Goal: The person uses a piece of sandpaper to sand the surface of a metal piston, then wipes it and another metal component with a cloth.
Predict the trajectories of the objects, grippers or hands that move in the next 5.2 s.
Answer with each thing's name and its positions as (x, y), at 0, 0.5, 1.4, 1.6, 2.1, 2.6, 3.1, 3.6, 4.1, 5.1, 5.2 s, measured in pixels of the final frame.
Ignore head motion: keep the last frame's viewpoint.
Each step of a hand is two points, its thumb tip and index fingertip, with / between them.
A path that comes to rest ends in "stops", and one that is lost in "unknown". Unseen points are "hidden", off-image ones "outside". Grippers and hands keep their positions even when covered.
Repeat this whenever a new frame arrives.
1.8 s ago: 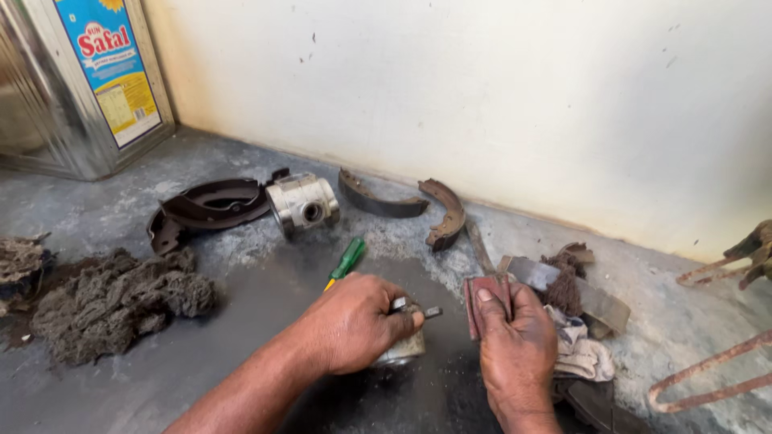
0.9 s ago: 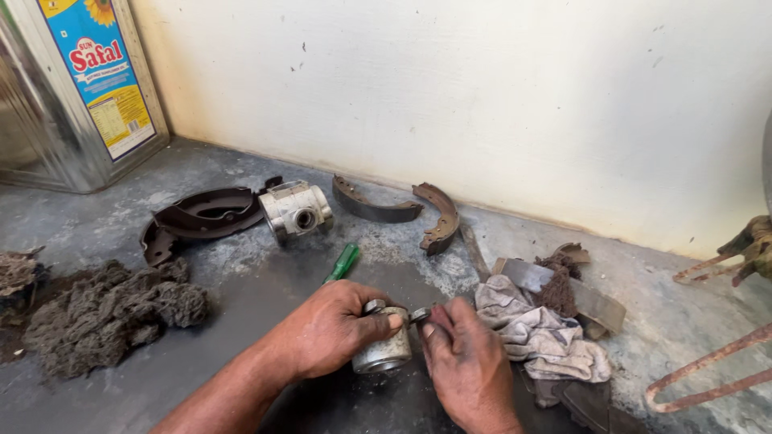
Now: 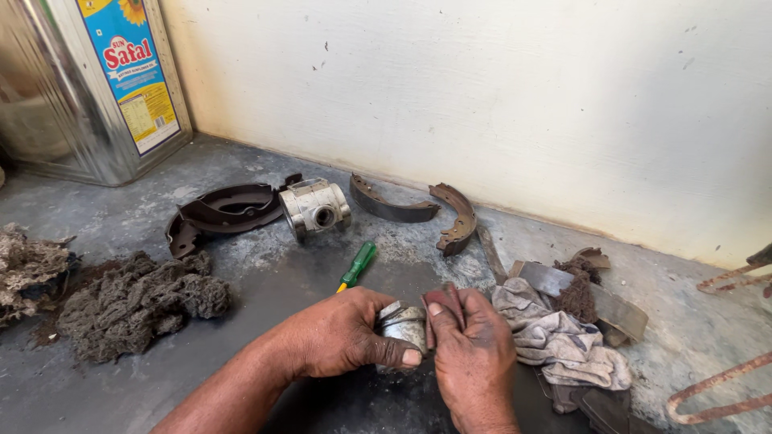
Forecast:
silver cylindrical metal piston: (403, 330) (404, 335) (400, 334) (396, 331) (399, 331) (404, 334) (411, 347) (402, 349) (402, 354) (402, 348) (405, 344)
folded reddish-brown sandpaper: (442, 306) (439, 304) (437, 310) (422, 310) (436, 303) (468, 338) (461, 337) (426, 311) (421, 308) (425, 306) (425, 294)
left hand: (418, 365)/(414, 346) (414, 371)/(407, 348) (408, 373)/(392, 348) (414, 371)/(412, 342) (411, 372)/(407, 345) (411, 375)/(416, 329) (394, 329)/(403, 301) (393, 329)/(396, 318) (399, 342)/(398, 331) (400, 338)/(408, 317) (399, 336)/(405, 323)
right hand: (434, 306)/(433, 316) (435, 305)/(434, 311) (427, 314)/(432, 308) (417, 317)/(413, 312) (432, 301)/(436, 305) (469, 311)/(458, 325) (454, 333)/(441, 324) (421, 315)/(423, 308) (415, 318)/(419, 303) (419, 315)/(418, 316) (422, 309)/(421, 299)

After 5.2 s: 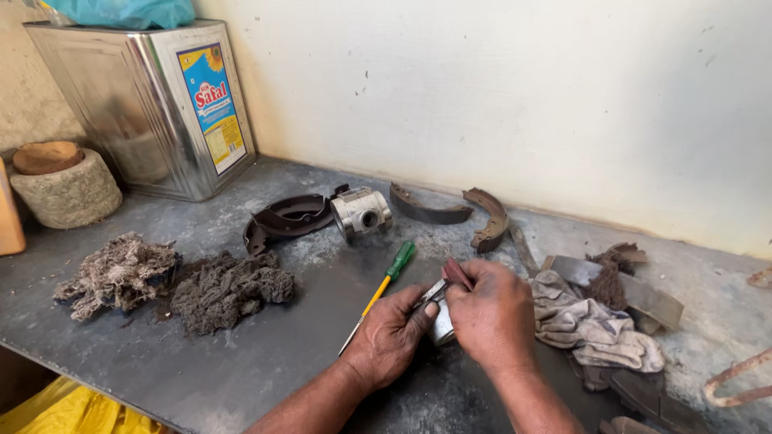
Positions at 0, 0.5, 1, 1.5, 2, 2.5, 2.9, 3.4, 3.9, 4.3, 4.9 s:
folded reddish-brown sandpaper: (456, 275) (451, 279) (475, 280) (473, 283) (456, 311) (517, 297) (490, 294) (458, 295) (452, 294) (501, 288) (475, 302)
left hand: (434, 309)/(440, 302) (435, 307)/(441, 300) (435, 308)/(442, 296) (435, 309)/(441, 293) (436, 309)/(440, 291) (423, 307)/(435, 288) (456, 348)/(442, 293) stops
right hand: (453, 286)/(453, 280) (451, 294)/(448, 294) (471, 290)/(466, 284) (468, 279)/(467, 273) (451, 314)/(454, 317) (513, 293)/(505, 287) (480, 307)/(483, 297) (464, 313)/(464, 290) (446, 320)/(468, 298) (503, 296)/(493, 289) (479, 308)/(481, 299)

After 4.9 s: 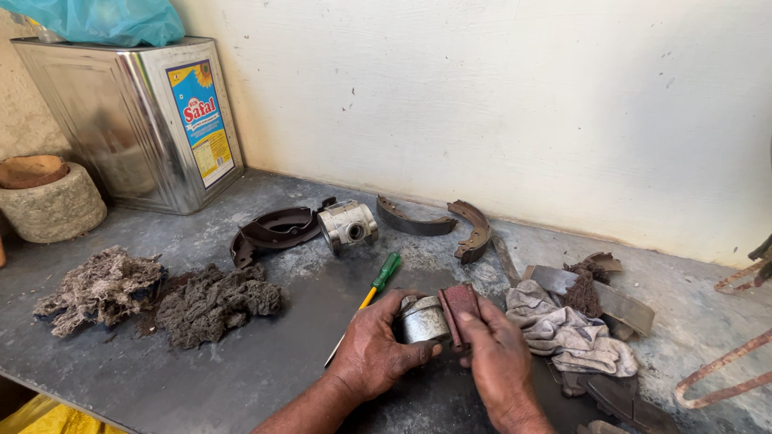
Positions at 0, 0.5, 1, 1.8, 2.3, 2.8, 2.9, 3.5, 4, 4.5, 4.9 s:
folded reddish-brown sandpaper: (460, 310) (464, 309) (452, 303) (445, 291) (444, 289) (472, 305) (455, 303) (443, 307) (431, 304) (427, 313) (453, 312)
left hand: (439, 352)/(427, 302) (440, 351)/(430, 304) (438, 351)/(429, 303) (435, 349)/(429, 303) (437, 349)/(430, 303) (437, 351)/(430, 304) (440, 352)/(432, 304) (437, 350)/(430, 307) (434, 349)/(428, 301) (435, 348)/(422, 299) (434, 342)/(412, 286)
right hand: (463, 315)/(466, 306) (463, 317)/(467, 300) (458, 305)/(458, 296) (449, 304)/(445, 280) (448, 302)/(444, 281) (477, 309)/(462, 297) (458, 311)/(450, 293) (437, 307)/(427, 296) (437, 316)/(432, 299) (442, 329)/(425, 309) (465, 323)/(456, 303)

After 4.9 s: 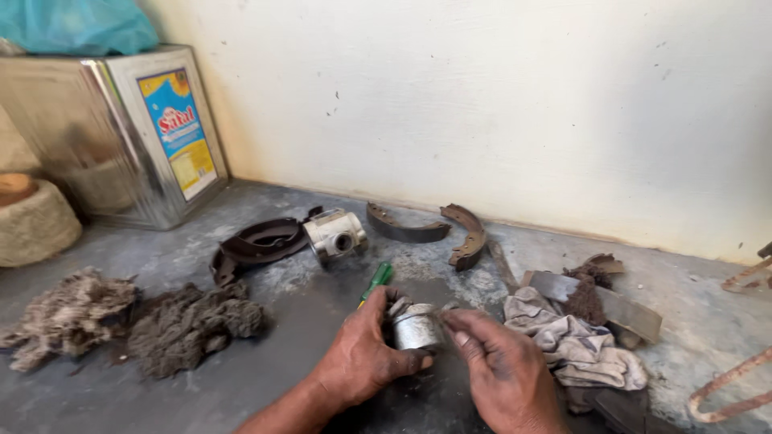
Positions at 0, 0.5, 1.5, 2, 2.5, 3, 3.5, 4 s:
silver cylindrical metal piston: (414, 328) (422, 327) (428, 330) (432, 332) (430, 326) (435, 325) stops
folded reddish-brown sandpaper: (450, 325) (467, 315) (449, 300) (451, 300) (486, 295) (451, 296) (442, 298) (455, 296)
left hand: (429, 361)/(404, 299) (424, 364)/(405, 306) (434, 364)/(429, 336) (439, 363)/(430, 331) (438, 360)/(424, 332) (441, 358)/(434, 324) (443, 363)/(439, 321) (442, 360)/(434, 330)
right hand: (463, 337)/(453, 315) (465, 319)/(457, 300) (453, 310)/(450, 284) (458, 305)/(454, 279) (490, 294)/(483, 289) (455, 301)/(451, 279) (447, 305)/(444, 284) (455, 299)/(449, 275)

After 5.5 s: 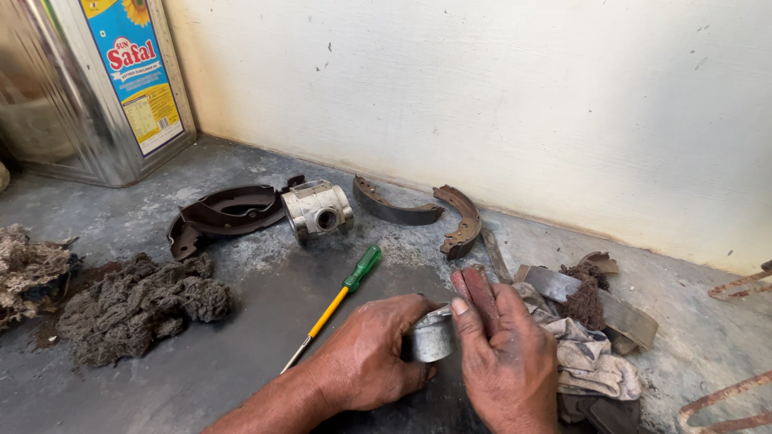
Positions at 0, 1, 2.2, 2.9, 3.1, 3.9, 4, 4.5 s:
silver cylindrical metal piston: (431, 336) (409, 337) (408, 337) (407, 336) (411, 336) (410, 332) (411, 330) (426, 329)
folded reddish-brown sandpaper: (475, 297) (465, 293) (447, 306) (440, 312) (446, 301) (485, 303) (482, 301) (471, 305)
left hand: (428, 377)/(434, 326) (421, 378)/(402, 340) (401, 378)/(401, 339) (400, 376)/(403, 335) (403, 374)/(401, 335) (409, 382)/(414, 339) (407, 379)/(413, 337) (421, 368)/(419, 317)
right hand: (463, 300)/(472, 306) (460, 291)/(458, 295) (439, 304)/(443, 308) (432, 313)/(429, 309) (438, 296)/(439, 303) (484, 304)/(478, 290) (480, 298)/(470, 289) (467, 304)/(459, 297)

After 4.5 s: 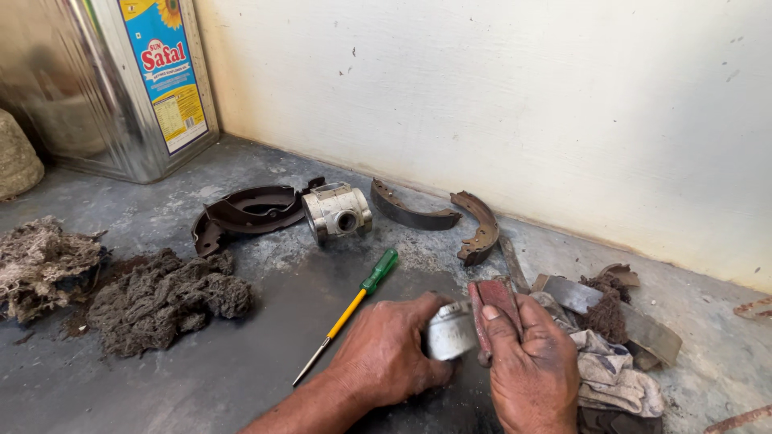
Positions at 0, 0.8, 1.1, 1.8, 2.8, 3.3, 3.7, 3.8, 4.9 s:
silver cylindrical metal piston: (450, 332) (440, 329) (441, 330) (443, 329) (445, 324) (446, 328) (440, 329) (438, 324) (428, 293)
folded reddish-brown sandpaper: (495, 310) (461, 285) (465, 288) (471, 299) (498, 317) (486, 316) (470, 327) (472, 318) (504, 313)
green and yellow screwdriver: (346, 313) (346, 313) (346, 313) (346, 313) (346, 313) (346, 313) (346, 313) (346, 313) (326, 293)
left hand: (444, 371)/(442, 320) (441, 360)/(429, 324) (440, 361)/(428, 327) (442, 361)/(434, 320) (445, 354)/(449, 310) (435, 335)/(420, 340) (434, 332)/(422, 334) (433, 328)/(424, 331) (405, 295)/(410, 296)
right hand: (491, 308)/(482, 302) (454, 279)/(451, 271) (461, 286)/(461, 283) (464, 300)/(458, 291) (495, 314)/(487, 304) (481, 312)/(482, 330) (461, 321)/(456, 330) (469, 314)/(473, 328) (514, 313)/(501, 293)

